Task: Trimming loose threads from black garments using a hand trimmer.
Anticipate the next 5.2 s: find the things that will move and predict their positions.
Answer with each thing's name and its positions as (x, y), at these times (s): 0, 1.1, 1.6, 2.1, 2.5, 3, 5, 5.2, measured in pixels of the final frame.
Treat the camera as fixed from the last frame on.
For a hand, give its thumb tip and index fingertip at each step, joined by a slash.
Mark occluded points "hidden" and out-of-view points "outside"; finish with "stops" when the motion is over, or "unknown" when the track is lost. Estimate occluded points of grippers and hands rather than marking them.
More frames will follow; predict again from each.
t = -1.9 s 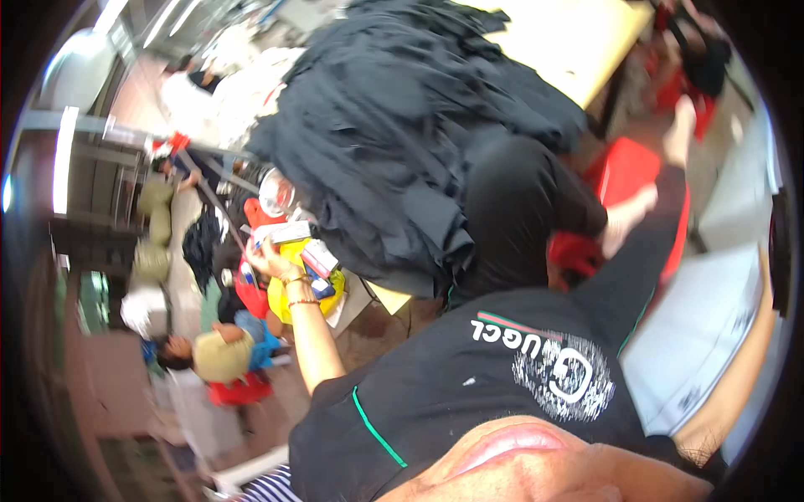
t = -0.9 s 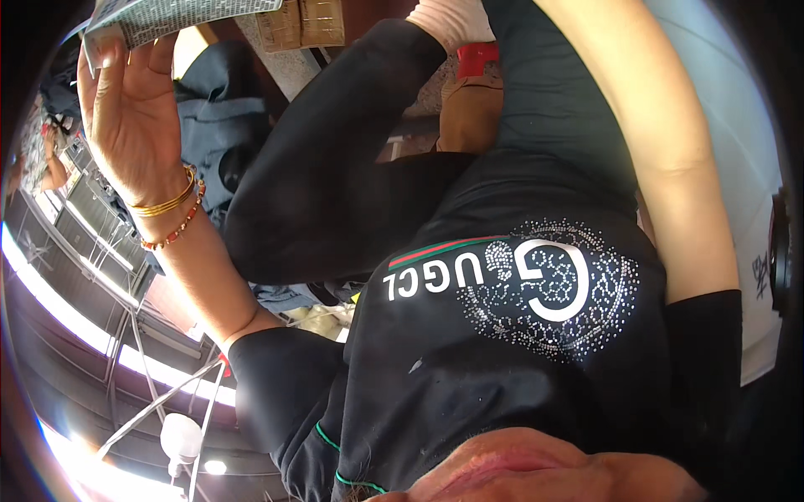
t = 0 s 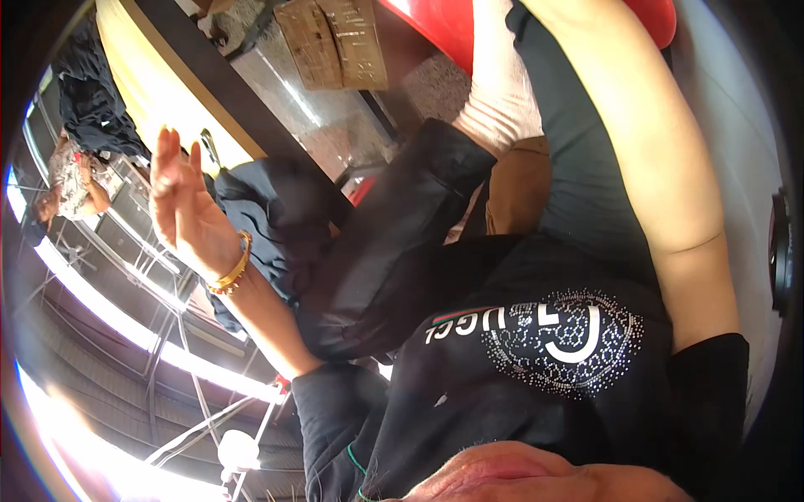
small blue and white box: hidden (356, 0) (405, 197) (419, 264) (425, 289) (430, 278) (372, 371) hidden
metal thread snips: (210, 147) (210, 147) (210, 147) (210, 147) (210, 147) (210, 147) (218, 124) (199, 141)
black buttoned garment: (270, 220) (270, 220) (270, 220) (270, 220) (270, 220) (270, 220) (314, 233) (303, 228)
left hand: (178, 178)/(177, 154) (307, 114)/(222, 75) unknown

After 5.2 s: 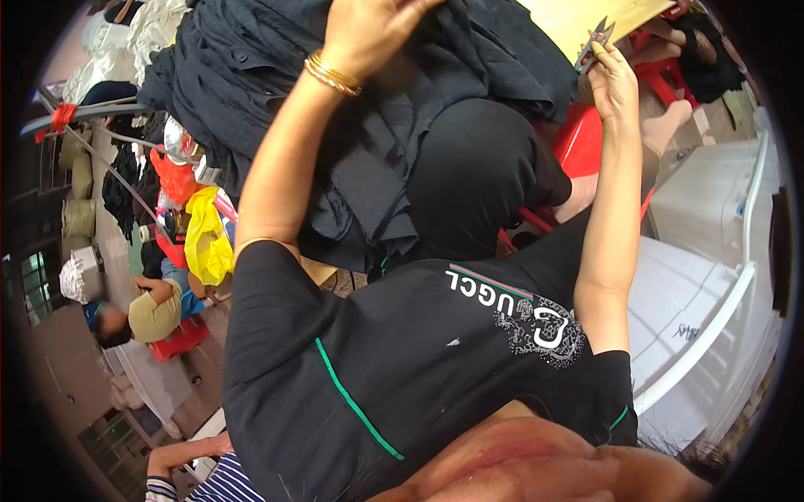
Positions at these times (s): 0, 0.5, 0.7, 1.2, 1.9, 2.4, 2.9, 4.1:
metal thread snips: (593, 45) (621, 74) (561, 77) (602, 141) (643, 248) (605, 159) (575, 124) (603, 109)
black buttoned garment: (421, 56) (432, 48) (425, 35) (476, 11) (453, 131) (467, 158) (466, 157) (472, 146)
right hand: (596, 43)/(589, 31) (638, 64)/(597, 35) (530, 66)/(534, 37) (691, 93)/(691, 71) (621, 265)/(620, 240) (583, 151)/(579, 124) (556, 128)/(571, 98) (571, 104)/(583, 88)

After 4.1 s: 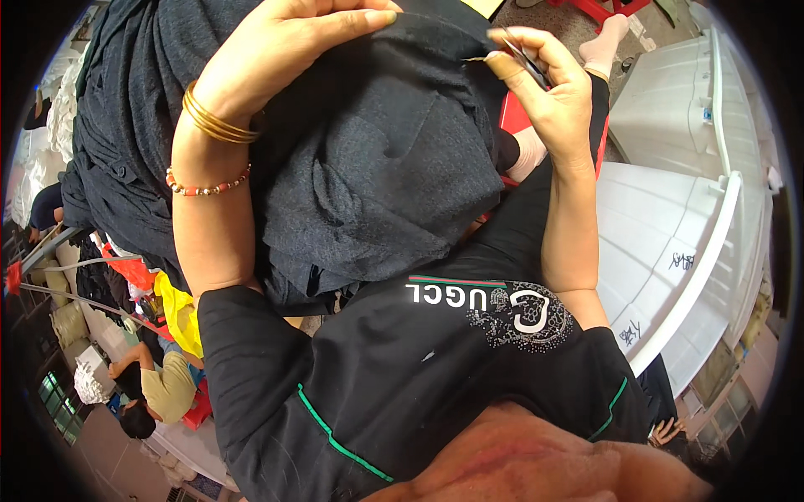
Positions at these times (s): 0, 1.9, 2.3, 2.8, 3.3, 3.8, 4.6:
metal thread snips: (525, 59) (564, 109) (532, 102) (564, 162) (479, 182) (549, 86) (513, 41)
black buttoned garment: (383, 151) (326, 44) (389, 28) (421, 121) (383, 120) (417, 110) (406, 123)
left hand: (374, 9)/(385, 17) outside outside (445, 322)/(481, 293) (434, 16)/outside (457, 6)/(461, 2) (459, 1)/outside
right hand: (484, 62)/(493, 37) (551, 108)/(555, 89) (506, 99)/(508, 61) (572, 215)/(501, 92) (443, 220)/(435, 164) (522, 87)/(536, 47) (488, 51)/(499, 17)

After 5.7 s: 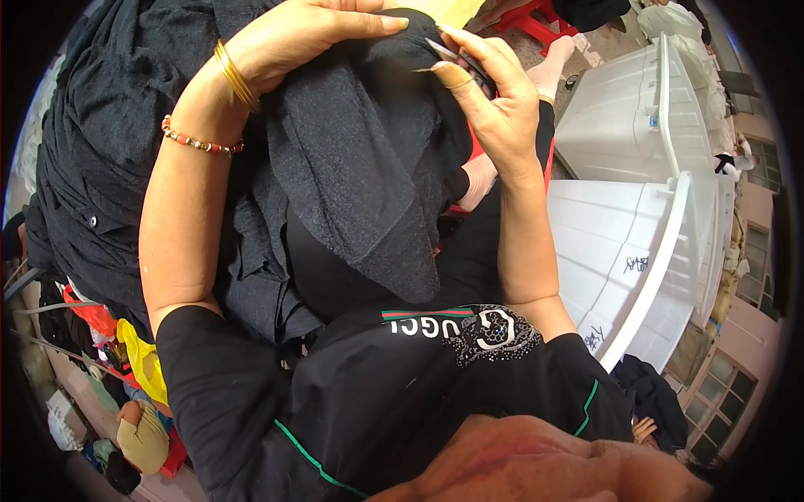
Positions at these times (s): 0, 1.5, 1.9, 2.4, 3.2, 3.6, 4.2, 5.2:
metal thread snips: (460, 65) (528, 128) (483, 118) (571, 127) (475, 103) (458, 83) (518, 61) (502, 100)
black buttoned garment: (364, 144) hidden (306, 83) (401, 67) (382, 95) (384, 96) (379, 83) (322, 85)
right hand: (436, 71)/(448, 33) (516, 127)/(520, 107) (464, 119)/(466, 92) (543, 122)/(536, 102) (452, 108)/(471, 63) (449, 94)/(459, 52) (485, 63)/(482, 64) (483, 102)/(490, 72)

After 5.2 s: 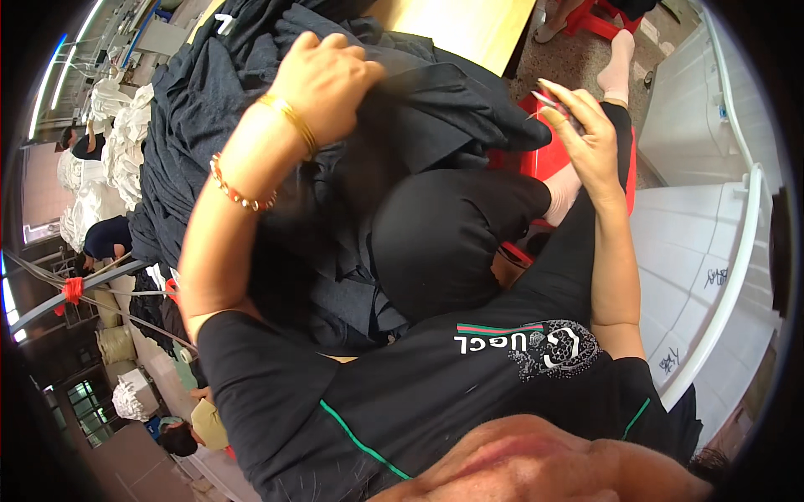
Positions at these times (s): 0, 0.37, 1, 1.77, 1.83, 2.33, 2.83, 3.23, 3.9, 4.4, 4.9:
metal thread snips: (560, 109) (606, 127) (595, 148) (565, 137) (565, 140) (509, 148) (560, 123) (593, 108) (545, 81) (506, 47) (407, 62)
black buttoned garment: (396, 113) (357, 85) (379, 88) (378, 119) (390, 108) (382, 134) (459, 120) (413, 113) (428, 121) (392, 120) (384, 124)
left hand: (358, 107)/(372, 78) outside outside (337, 199)/(341, 185) (353, 159)/(348, 154) (290, 156)/(310, 128) outside (348, 62)/(350, 57) (402, 77)/(389, 50) (365, 51)/(383, 59) (376, 49)/(393, 57)
right hand: (544, 114)/(545, 83) (595, 130)/(598, 109) (576, 144)/(580, 124) (550, 139)/(551, 115) (549, 142)/(549, 118) (485, 159)/(476, 116) (654, 122)/(631, 123) (576, 108)/(563, 91) (516, 81)/(512, 73) (472, 47)/(472, 28) (404, 77)/(395, 45)

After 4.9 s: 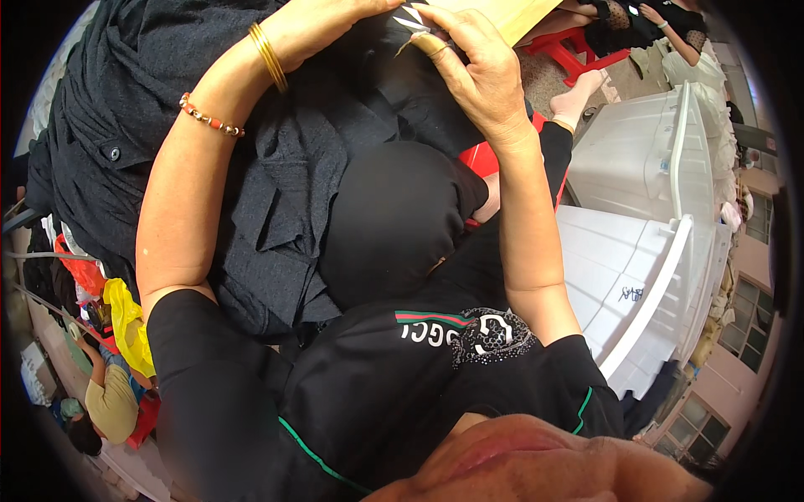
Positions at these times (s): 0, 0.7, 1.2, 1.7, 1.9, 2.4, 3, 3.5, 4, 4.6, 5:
metal thread snips: (425, 25) (519, 106) (547, 150) (530, 153) (529, 151) (520, 160) (517, 156) (509, 148) (510, 146) (492, 120) (417, 83)
black buttoned garment: (364, 82) (366, 66) (380, 48) (403, 18) (376, 31) (326, 15) (512, 135) (391, 137) (328, 151) (336, 165) (338, 169)
left hand: outside/(404, 14) (312, 37)/(326, 11) unknown
right hand: (413, 39)/(422, 4) (509, 99)/(509, 81) (546, 150)/(543, 137) (531, 154)/(526, 140) (529, 155)/(526, 141) (521, 162)/(516, 149) (520, 160)/(516, 144) (511, 152)/(504, 134) (512, 151)/(505, 135) (488, 128)/(483, 104) (404, 97)/(396, 65)

